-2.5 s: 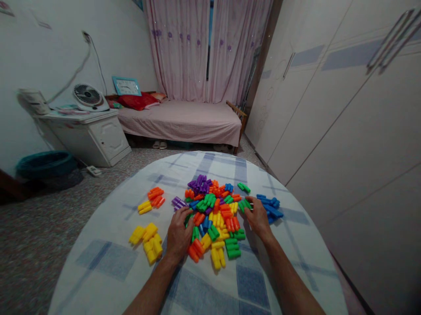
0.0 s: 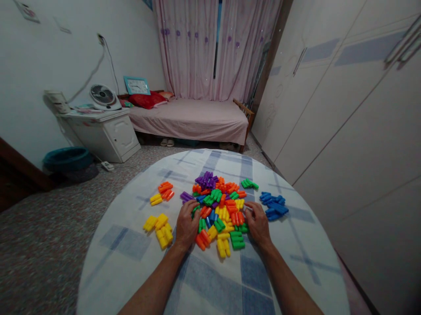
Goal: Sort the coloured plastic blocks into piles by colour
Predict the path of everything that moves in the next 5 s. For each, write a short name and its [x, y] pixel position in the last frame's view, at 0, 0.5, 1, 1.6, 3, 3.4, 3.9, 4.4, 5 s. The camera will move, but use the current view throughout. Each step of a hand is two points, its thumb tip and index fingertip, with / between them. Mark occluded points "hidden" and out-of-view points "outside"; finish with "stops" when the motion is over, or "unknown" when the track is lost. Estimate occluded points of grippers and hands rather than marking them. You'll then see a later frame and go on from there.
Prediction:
orange block: [197, 188] [197, 188] [196, 191] [159, 182] [163, 185] stops
yellow block: [156, 199] [156, 199] [156, 199] hidden [155, 212] stops
long green block: [202, 225] [202, 225] [202, 225] [202, 225] [202, 225] [201, 213] [200, 213] [193, 237] [167, 272]
left hand: [197, 210]/[201, 205] [194, 193]/[196, 185] [195, 191]/[196, 190] [158, 183]/[159, 181] [163, 211]/[165, 204] [201, 218]/[201, 211] [197, 217]/[199, 211] [187, 247]/[196, 231] [154, 252]/[152, 232]

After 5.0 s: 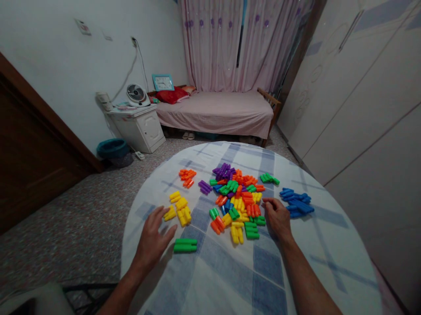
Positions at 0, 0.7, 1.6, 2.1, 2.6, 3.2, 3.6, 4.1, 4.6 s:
yellow block: [175, 197] [179, 191] hidden hidden hidden hidden [180, 187] stops
long green block: [185, 245] [185, 245] [185, 245] [185, 245] [185, 245] [185, 245] [195, 247] [186, 245] [186, 245]
bunch of orange blocks: [189, 179] [189, 179] [199, 169] [201, 166] [200, 163] [200, 167] stops
bunch of yellow blocks: [180, 212] [186, 201] [186, 201] [186, 201] [186, 201] [186, 201] [186, 201] [186, 201] [186, 195]
left hand: [175, 227]/[174, 211] [188, 196]/[183, 183] [200, 176]/[198, 165] [201, 171]/[199, 161] [211, 170]/[217, 169] [211, 179]/[213, 175] [199, 226]/[204, 218] [180, 231]/[178, 212] [193, 201]/[190, 186]

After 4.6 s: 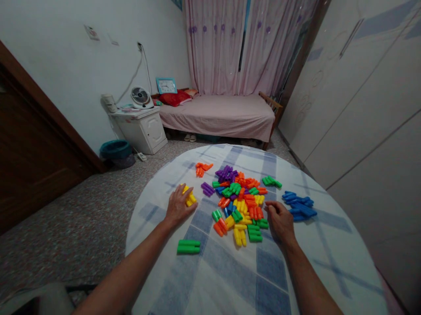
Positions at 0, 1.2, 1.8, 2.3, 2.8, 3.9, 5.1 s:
small green block: [217, 215] [217, 216] [193, 207] [189, 212] [183, 208] stops
small green block: [237, 215] [237, 215] [237, 215] [237, 215] [238, 216] [195, 216] [184, 214]
left hand: [196, 203]/[193, 188] [215, 220]/[222, 213] [197, 209]/[198, 203] [196, 207]/[197, 201] [239, 221]/[242, 214] [200, 217]/[201, 212] [219, 190]/[217, 184]

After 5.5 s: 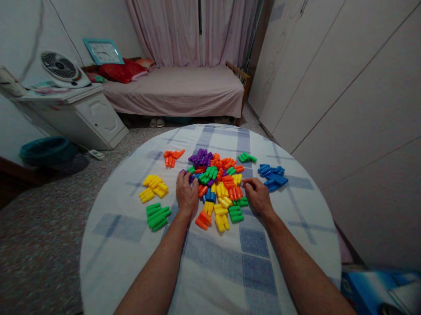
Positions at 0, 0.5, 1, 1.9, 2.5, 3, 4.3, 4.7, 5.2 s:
small green block: [231, 171] [231, 171] [231, 171] [231, 171] [231, 170] [232, 170] [238, 169] [257, 156] [255, 158]
right hand: [248, 184]/[243, 182] [247, 184]/[242, 182] [247, 184]/[242, 183] [236, 167]/[231, 162] [232, 172]/[232, 168] [232, 175]/[229, 170] [238, 171]/[240, 168] [258, 153]/[255, 151] [230, 166]/[225, 163]

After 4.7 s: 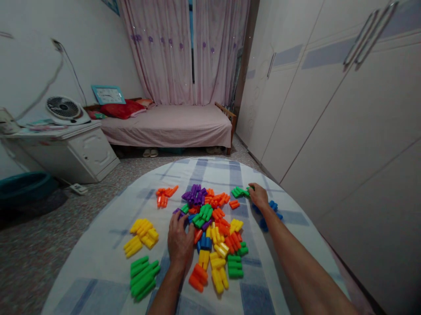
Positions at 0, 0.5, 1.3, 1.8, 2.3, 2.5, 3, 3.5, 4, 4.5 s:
green block: [207, 212] [207, 212] [206, 214] [239, 183] [240, 190] stops
purple block: hidden hidden hidden hidden [200, 197] [200, 197] [200, 195] [201, 194] [258, 246] [267, 258]
right hand: [249, 188]/[247, 185] [224, 206]/[219, 202] [210, 219]/[202, 210] [243, 183]/[242, 181] [244, 186]/[243, 187] [224, 189]/[221, 186] [190, 207]/[189, 196] [201, 193]/[196, 190] [260, 238]/[259, 243] [267, 248]/[267, 254]

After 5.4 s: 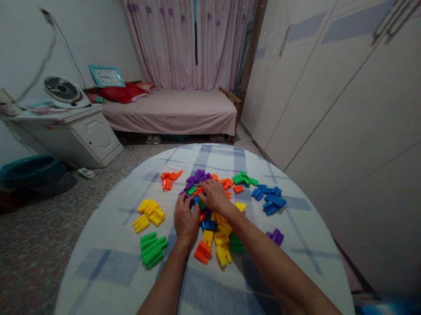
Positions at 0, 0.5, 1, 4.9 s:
left hand: [196, 204]/[195, 197] [195, 205]/[195, 197] [195, 205]/[195, 197] [210, 178]/[209, 177]

